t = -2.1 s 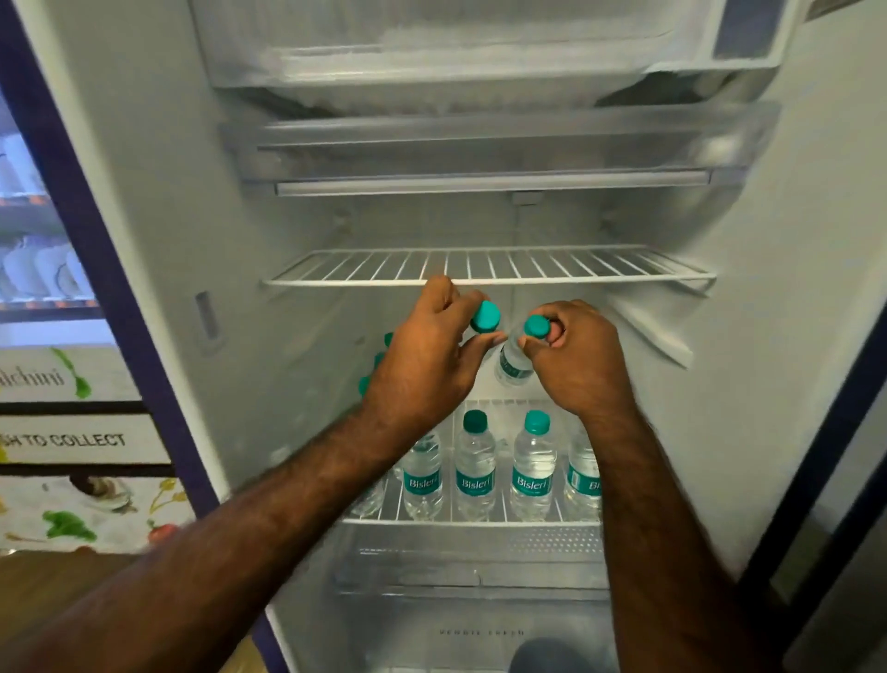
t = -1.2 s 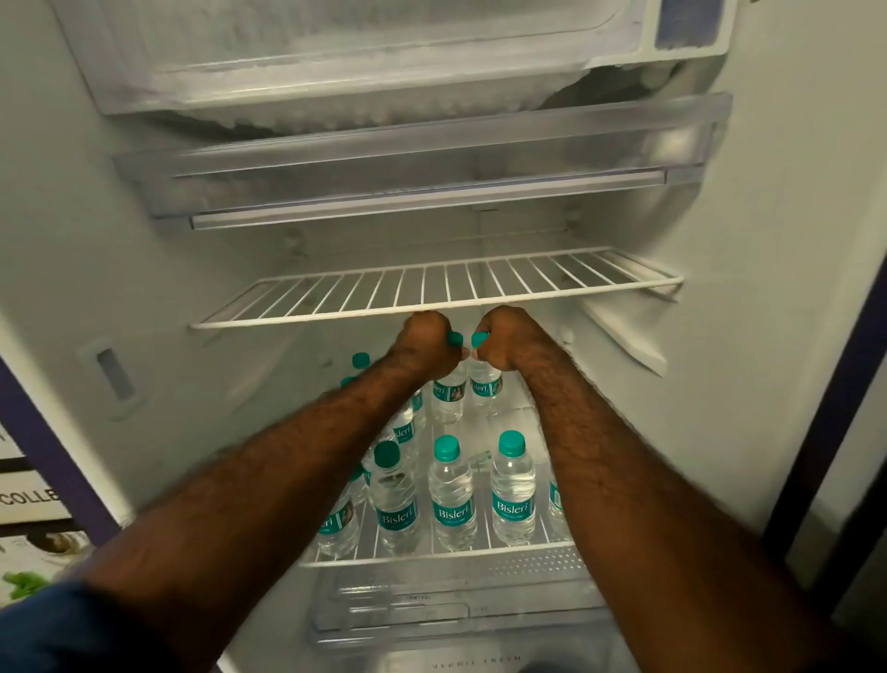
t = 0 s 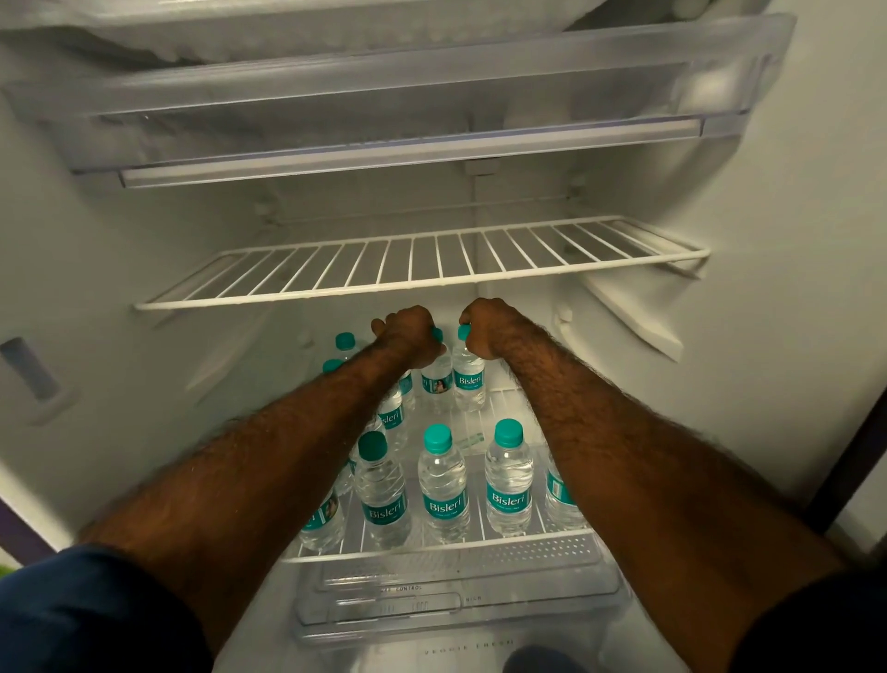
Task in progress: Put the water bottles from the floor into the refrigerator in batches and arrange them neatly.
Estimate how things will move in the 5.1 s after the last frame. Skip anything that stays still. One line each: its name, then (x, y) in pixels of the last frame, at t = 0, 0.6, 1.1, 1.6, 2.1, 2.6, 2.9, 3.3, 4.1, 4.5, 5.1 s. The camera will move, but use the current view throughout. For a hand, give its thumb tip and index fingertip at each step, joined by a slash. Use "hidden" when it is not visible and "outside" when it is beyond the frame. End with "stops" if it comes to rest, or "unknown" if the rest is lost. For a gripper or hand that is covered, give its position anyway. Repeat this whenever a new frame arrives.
left hand: (445, 345)/(430, 331) (446, 339)/(430, 313) (427, 323)/(401, 283) (358, 466)/(322, 403) outside outside outside outside outside outside outside
right hand: (467, 346)/(469, 322) (460, 346)/(463, 312) (419, 324)/(442, 271) (369, 444)/(383, 382) outside/(198, 641) outside outside outside outside outside outside

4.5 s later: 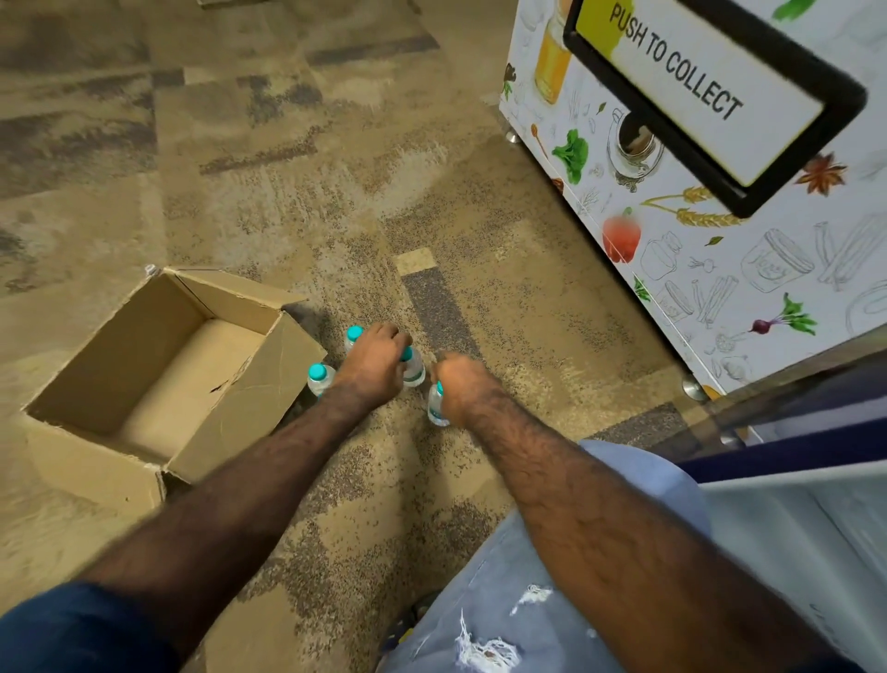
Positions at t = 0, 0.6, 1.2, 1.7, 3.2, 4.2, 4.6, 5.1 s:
small water bottle with teal cap: (412, 366) (466, 354) outside hidden outside outside outside outside
small water bottle with teal cap: (438, 404) (504, 374) outside hidden outside outside outside outside
left hand: (404, 361)/(406, 337) (465, 341)/(467, 302) outside unknown
right hand: (448, 403)/(441, 377) (527, 370)/(524, 336) outside unknown

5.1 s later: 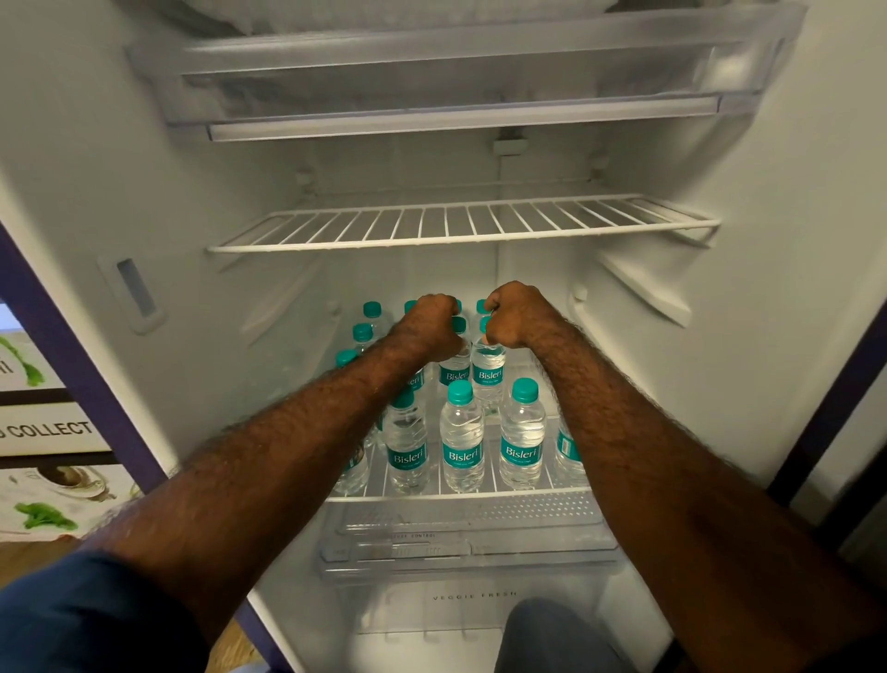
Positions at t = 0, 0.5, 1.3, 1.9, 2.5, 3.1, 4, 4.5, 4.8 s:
left hand: (466, 343)/(457, 312) (437, 319)/(429, 266) (303, 562)/(268, 506) outside outside outside outside outside outside
right hand: (483, 332)/(490, 311) (461, 308)/(467, 263) (320, 493)/(335, 455) outside outside outside outside outside outside

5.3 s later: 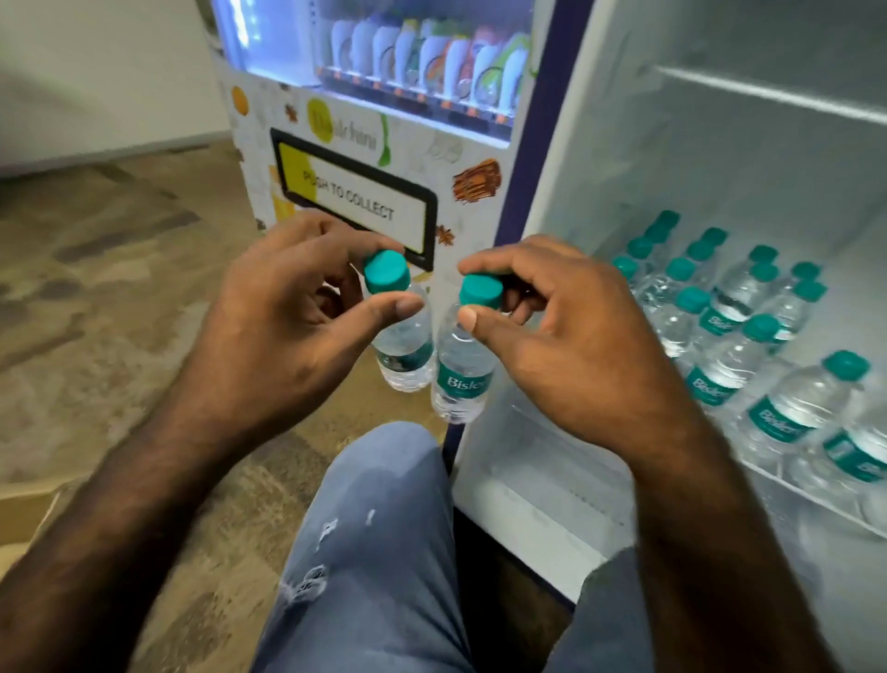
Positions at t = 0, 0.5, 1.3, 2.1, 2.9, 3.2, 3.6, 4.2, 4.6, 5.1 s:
small water bottle with teal cap: (401, 330) (837, 198) (856, 231) (771, 298) (736, 322) (735, 323) (734, 314) stops
small water bottle with teal cap: (467, 355) outside outside (819, 331) (797, 349) (798, 348) (802, 324) stops
left hand: (407, 300)/(393, 247) (733, 195)/(743, 122) (784, 237)/(815, 192) (787, 277)/(773, 255) (759, 305)/(746, 287) (765, 309)/(756, 285) (780, 307)/(778, 266) (771, 328)/(777, 242) (648, 373)/(633, 285) (427, 361)/(409, 301)
right hand: (466, 315)/(463, 266) outside outside (813, 289)/(829, 270) (793, 316)/(799, 291) (790, 319)/(806, 288) (792, 317)/(824, 282) (846, 285)/(871, 232) (660, 304)/(672, 267) (441, 338)/(439, 309)

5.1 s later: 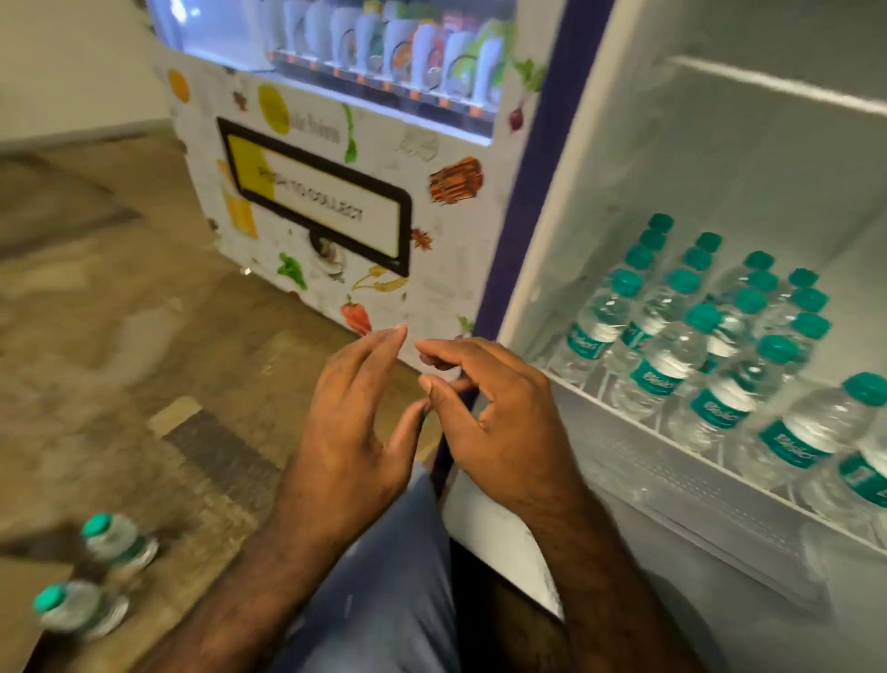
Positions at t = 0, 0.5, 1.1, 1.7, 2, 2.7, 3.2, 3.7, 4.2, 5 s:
small water bottle with teal cap: (80, 609) (80, 609) (73, 614) (66, 618) (72, 618) (99, 534) (213, 456) (580, 386) outside outside
small water bottle with teal cap: (121, 541) (121, 541) (121, 541) (109, 556) (129, 561) (177, 526) (315, 453) (622, 421) outside outside
left hand: (409, 403)/(384, 335) (194, 475)/(152, 429) (93, 580)/(46, 551) (66, 636)/(47, 603) (88, 618)/(59, 608) (105, 507)/(74, 522) (223, 389)/(186, 390) (617, 295)/(524, 259) outside outside
right hand: (425, 376)/(420, 342) (193, 456)/(178, 422) (118, 543)/(94, 507) (146, 548)/(81, 533) (157, 556)/(121, 539) (164, 510)/(175, 493) (316, 414)/(326, 384) (622, 328)/(633, 313) outside outside

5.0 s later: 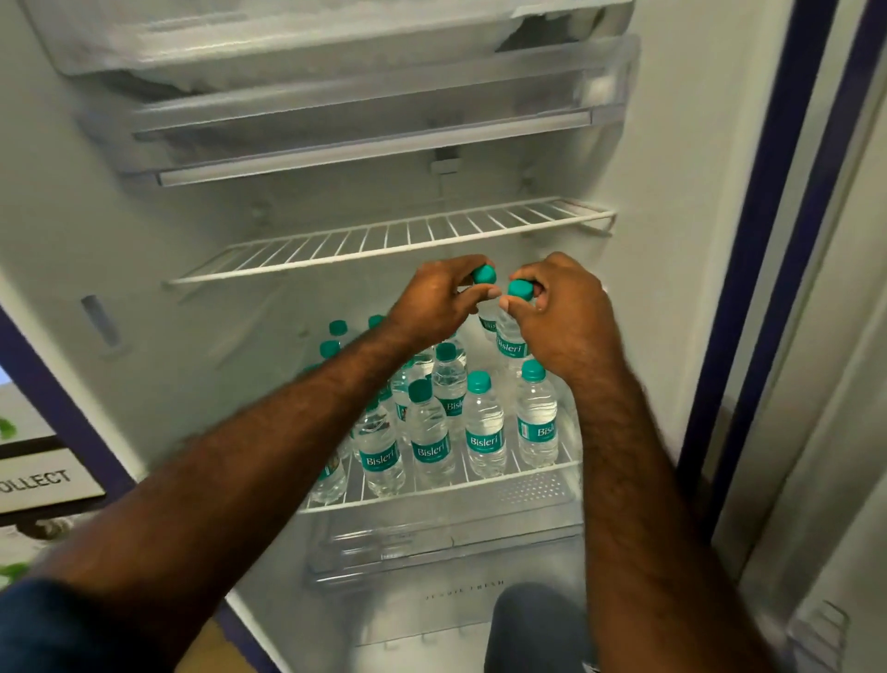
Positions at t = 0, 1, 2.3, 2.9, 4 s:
small water bottle with teal cap: (488, 305) (487, 348) (474, 345) (474, 345) hidden
small water bottle with teal cap: (514, 327) (504, 376) (494, 385) (494, 385) hidden
left hand: (495, 291)/(491, 270) (495, 327)/(484, 321) (481, 292)/(460, 269) (348, 391)/(315, 352) (269, 342)/(235, 288)
right hand: (502, 292)/(516, 278) (489, 345)/(499, 331) (483, 325)/(502, 287) (377, 404)/(390, 342) (304, 330)/(347, 294)

